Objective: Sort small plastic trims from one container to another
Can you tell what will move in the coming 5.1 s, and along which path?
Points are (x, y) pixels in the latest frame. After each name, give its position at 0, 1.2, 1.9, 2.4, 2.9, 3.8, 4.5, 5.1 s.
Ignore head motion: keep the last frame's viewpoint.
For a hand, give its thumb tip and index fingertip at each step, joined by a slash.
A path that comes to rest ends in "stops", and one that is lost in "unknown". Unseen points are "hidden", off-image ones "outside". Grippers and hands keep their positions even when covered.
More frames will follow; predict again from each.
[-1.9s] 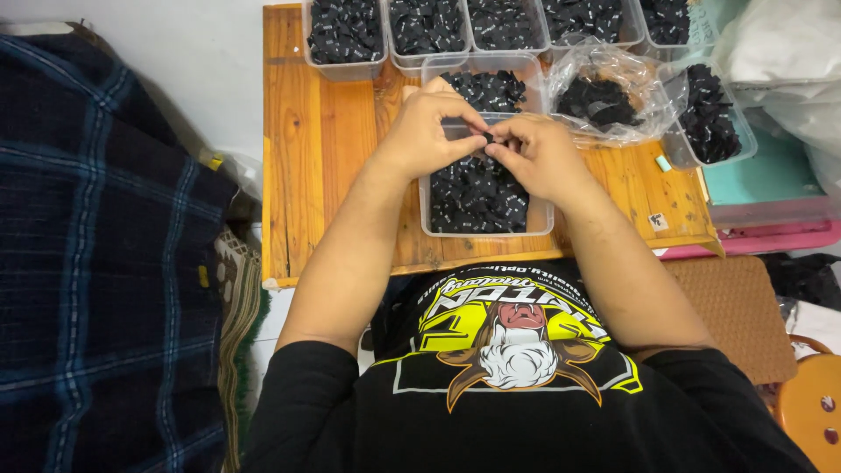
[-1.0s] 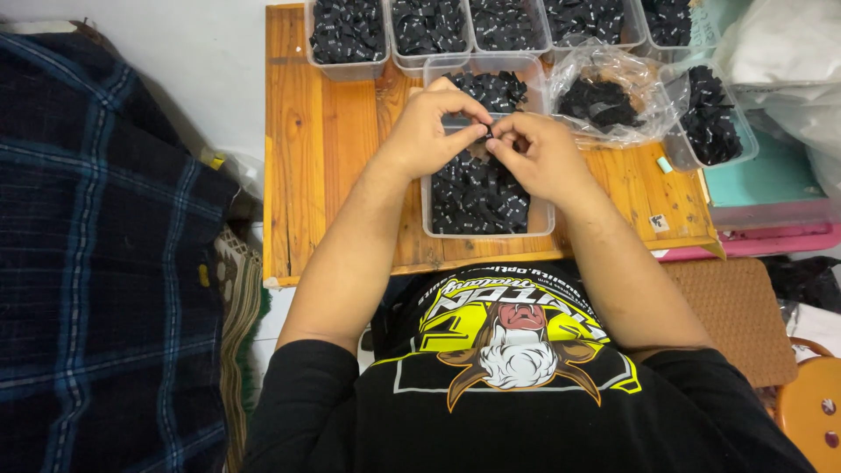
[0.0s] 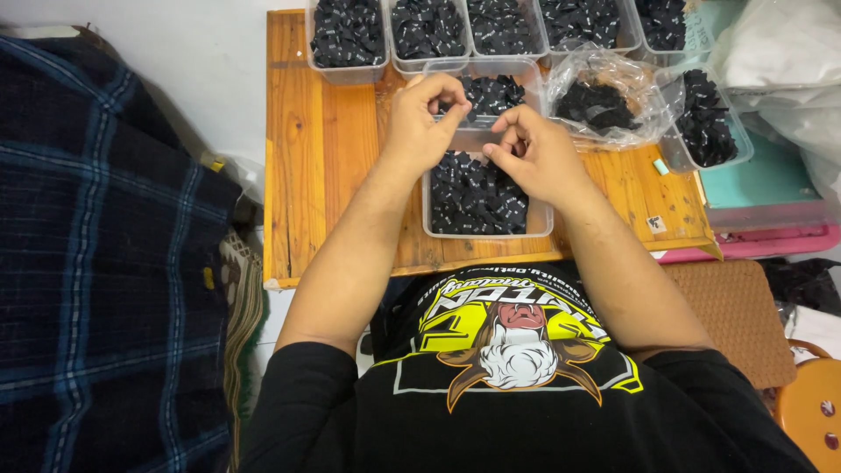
small black plastic trim: hidden hidden (488, 139) (493, 142) (488, 146) (492, 145) (486, 128) (465, 91)
left hand: (466, 106)/(465, 107) (463, 105)/(475, 92) (491, 147)/(482, 143) (489, 140)/(487, 136) (480, 115)/(478, 112) (495, 154)/(491, 145) (484, 131)/(479, 129) (469, 95)/(465, 98)
right hand: (488, 149)/(496, 135) (486, 194)/(479, 159) (485, 148)/(491, 141) (485, 151)/(490, 147) (481, 160)/(488, 143) (486, 158)/(502, 129) (484, 152)/(490, 134) (478, 155)/(490, 141)

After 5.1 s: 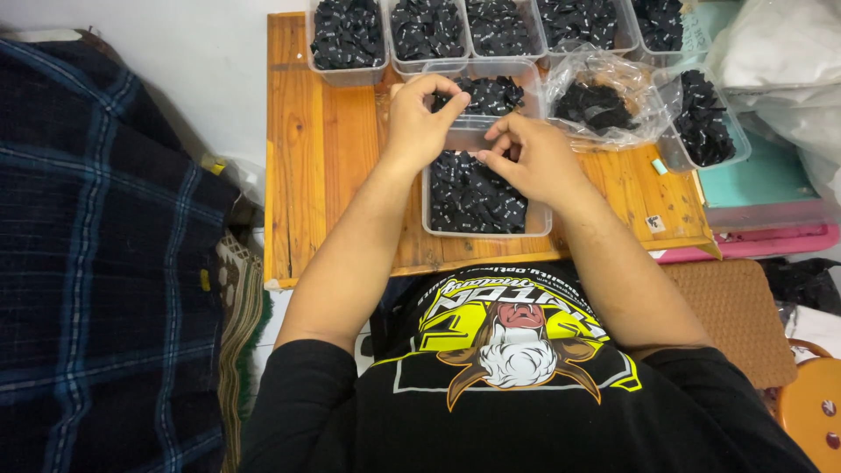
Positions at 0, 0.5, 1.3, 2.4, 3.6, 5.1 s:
left hand: (467, 97)/(464, 100) (470, 102)/(472, 101) (484, 149)/(479, 146) (489, 162)/(485, 143) (472, 115)/(480, 114) (490, 141)/(485, 138)
right hand: (478, 157)/(489, 142) (490, 191)/(487, 173) (491, 149)/(494, 133) (498, 130)/(499, 136) (491, 182)/(493, 178) (485, 150)/(489, 106)

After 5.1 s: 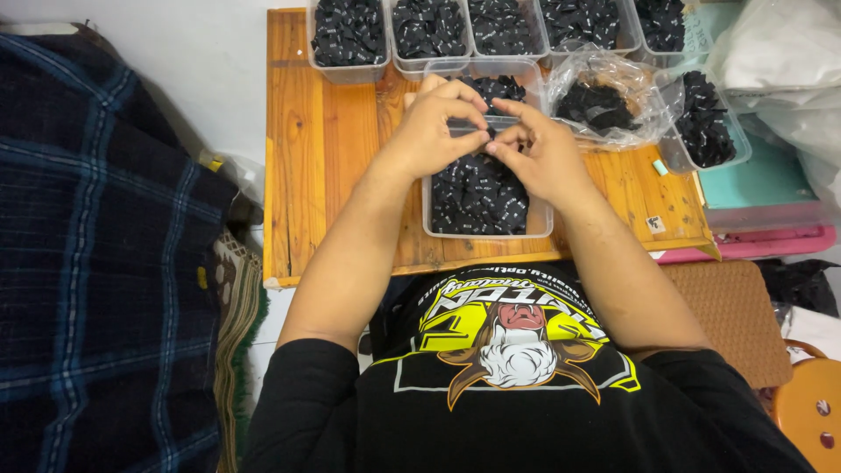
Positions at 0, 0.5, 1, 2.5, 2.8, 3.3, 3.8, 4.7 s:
small black plastic trim: (490, 133) (468, 100) hidden hidden hidden hidden hidden hidden
small black plastic trim: hidden hidden (485, 154) (491, 135) (479, 111) hidden hidden hidden
left hand: (493, 140)/(489, 136) (474, 102)/(471, 102) (470, 99)/(469, 106) (487, 131)/(485, 135) (481, 116)/(477, 119) (466, 95)/(464, 101) (475, 101)/(476, 93) (488, 139)/(484, 138)
right hand: (488, 148)/(492, 103) (481, 158)/(490, 146) (481, 162)/(487, 153) (490, 151)/(497, 147) (478, 163)/(493, 159) (475, 165)/(492, 164) (484, 176)/(485, 168) (493, 142)/(492, 140)

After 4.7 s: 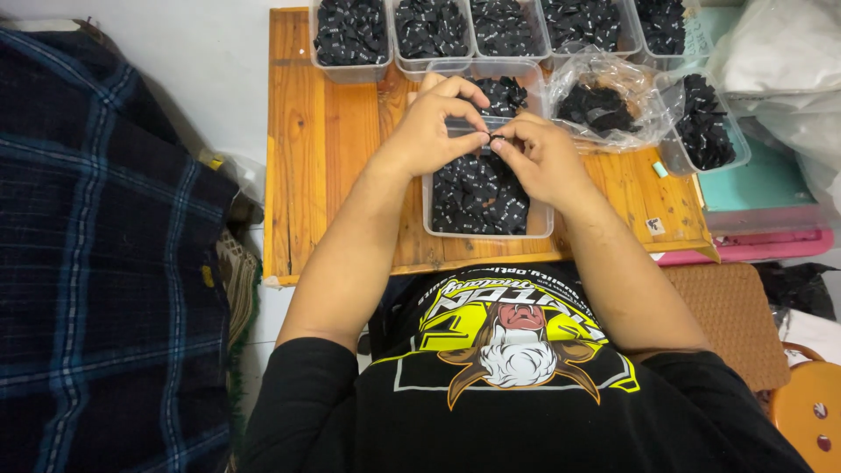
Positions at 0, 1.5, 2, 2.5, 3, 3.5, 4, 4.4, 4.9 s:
small black plastic trim: (494, 137) (496, 133) (495, 139) (491, 127) (469, 92) hidden hidden hidden hidden
left hand: (490, 140)/(486, 139) (494, 139)/(493, 123) (495, 142)/(502, 134) (487, 126)/(490, 121) (473, 94)/(471, 106) (461, 87)/(462, 71) (473, 106)/(479, 107) (471, 108)/(479, 109) (485, 119)/(486, 119)
right hand: (494, 143)/(493, 141) (491, 143)/(495, 147) (486, 151)/(503, 151) (484, 156)/(498, 151) (479, 160)/(497, 161) (483, 155)/(489, 155) (486, 174)/(493, 172) (493, 192)/(495, 171) (484, 172)/(490, 165)

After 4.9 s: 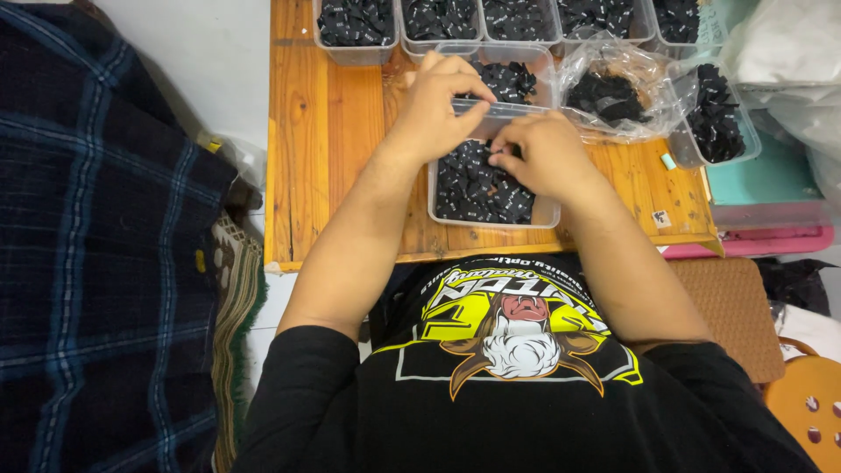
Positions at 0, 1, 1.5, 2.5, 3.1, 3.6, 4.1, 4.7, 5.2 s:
small black plastic trim: (491, 154) (493, 124) (497, 113) (503, 105) (504, 104) (501, 107) (488, 86) hidden hidden
left hand: (493, 105)/(494, 106) (486, 120)/(482, 117) (495, 121)/(493, 104) (506, 112)/(509, 96) (503, 102)/(507, 98) (493, 103)/(504, 103) (490, 88)/(489, 88) (484, 91)/(488, 89) (497, 136)/(495, 118)
right hand: (490, 161)/(496, 154) (499, 135)/(501, 129) (509, 123)/(500, 109) (499, 117)/(498, 112) (505, 113)/(505, 114) (508, 111)/(510, 117) (501, 116)/(510, 97) (496, 176)/(501, 168) (501, 130)/(499, 129)

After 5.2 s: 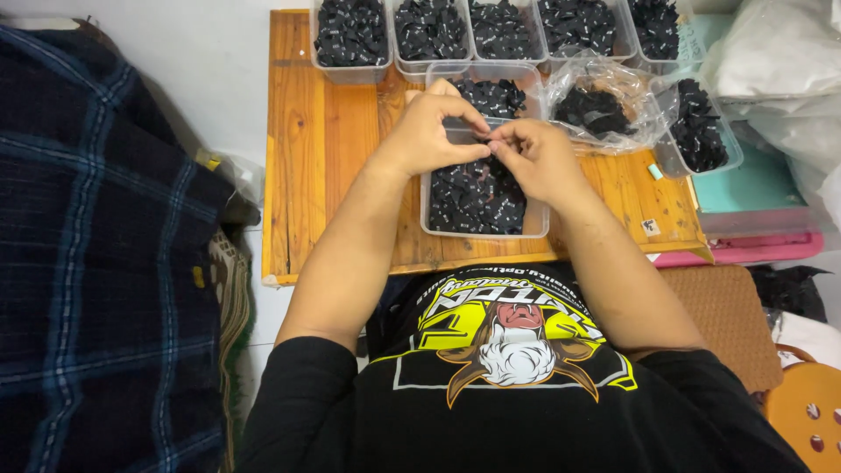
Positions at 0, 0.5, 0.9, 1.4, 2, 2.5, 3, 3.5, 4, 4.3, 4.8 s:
small black plastic trim: hidden hidden hidden hidden hidden (486, 141) (490, 135) (479, 113) hidden hidden hidden
left hand: (488, 149)/(485, 133) (484, 129)/(484, 122) (485, 127)/(487, 125) (485, 124)/(484, 119) (476, 105)/(477, 78) (484, 135)/(489, 127) (491, 140)/(488, 136) (482, 115)/(478, 121) (467, 97)/(470, 88) (471, 109)/(484, 99) (490, 154)/(485, 147)
right hand: (492, 144)/(490, 143) (485, 150)/(491, 147) (496, 136)/(497, 138) (491, 135)/(497, 139) (482, 197)/(483, 167) (485, 149)/(490, 147) (492, 141)/(494, 143) (481, 153)/(491, 158) (483, 203)/(485, 173) (493, 178)/(492, 185) (490, 146)/(496, 134)

